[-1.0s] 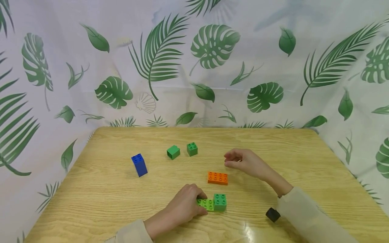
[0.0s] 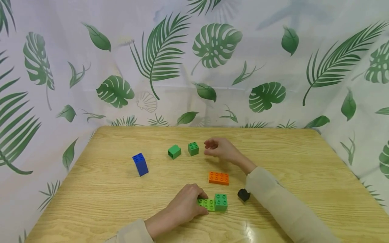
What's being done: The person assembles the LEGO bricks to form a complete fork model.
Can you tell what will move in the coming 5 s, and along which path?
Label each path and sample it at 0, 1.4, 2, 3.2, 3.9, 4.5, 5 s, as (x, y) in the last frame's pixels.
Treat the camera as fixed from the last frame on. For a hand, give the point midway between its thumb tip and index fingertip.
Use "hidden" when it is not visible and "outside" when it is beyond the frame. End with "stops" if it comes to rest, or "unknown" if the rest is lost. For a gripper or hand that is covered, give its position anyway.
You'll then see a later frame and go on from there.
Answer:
green square brick: (193, 148) (198, 149) (209, 158) (215, 176) (208, 194) (205, 200) (205, 201)
left hand: (214, 200) (213, 199) (213, 200) (201, 196) (197, 198) stops
right hand: (210, 145) (203, 144) (212, 152) (217, 169) (210, 188) (208, 194) (208, 196)

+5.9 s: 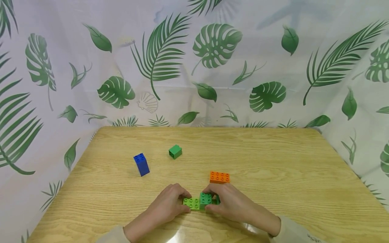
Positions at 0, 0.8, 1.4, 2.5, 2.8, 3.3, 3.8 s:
left hand: (198, 198) (198, 198) (198, 198) (190, 154) (187, 148) stops

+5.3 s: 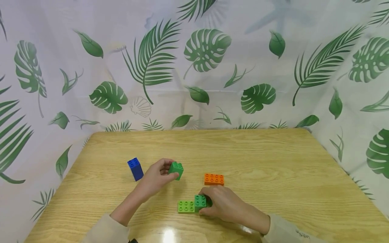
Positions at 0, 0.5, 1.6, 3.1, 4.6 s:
green square brick: (176, 170) (177, 180) (184, 201) stops
left hand: (185, 164) (186, 174) (192, 196) stops

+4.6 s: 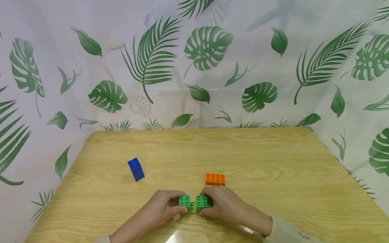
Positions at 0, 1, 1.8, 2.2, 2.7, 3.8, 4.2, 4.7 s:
orange flat brick: (215, 179) (215, 179) (215, 179) (208, 181) (196, 183) (193, 185) stops
right hand: (206, 199) (214, 183) (224, 175) (217, 176) (206, 178) (213, 198) stops

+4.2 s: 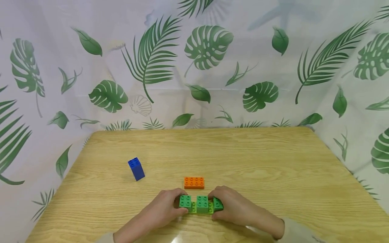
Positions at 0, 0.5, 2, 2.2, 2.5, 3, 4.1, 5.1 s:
green square brick: (202, 203) (203, 203) (195, 175) stops
green square brick: (185, 202) (185, 202) (179, 173) (179, 173) (180, 174) (181, 174) stops
green square brick: (218, 204) (217, 203) (208, 173) (208, 174) (207, 175) (206, 175) (204, 175) (203, 174)
lime green flat brick: (193, 208) (193, 208) (187, 179) stops
lime green flat brick: (211, 208) (211, 208) (202, 178) stops
left hand: (196, 198) (198, 198) (191, 170) (191, 170) (194, 172) (195, 174) stops
right hand: (214, 202) (214, 200) (206, 173) (206, 174) (206, 174) (201, 173) (203, 179) (203, 178)

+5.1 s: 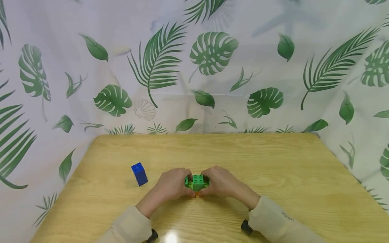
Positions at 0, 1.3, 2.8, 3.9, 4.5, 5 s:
tall blue brick: (140, 174) (140, 174) (170, 201) (202, 211) stops
left hand: (200, 182) (148, 162) (180, 190) (208, 201) stops

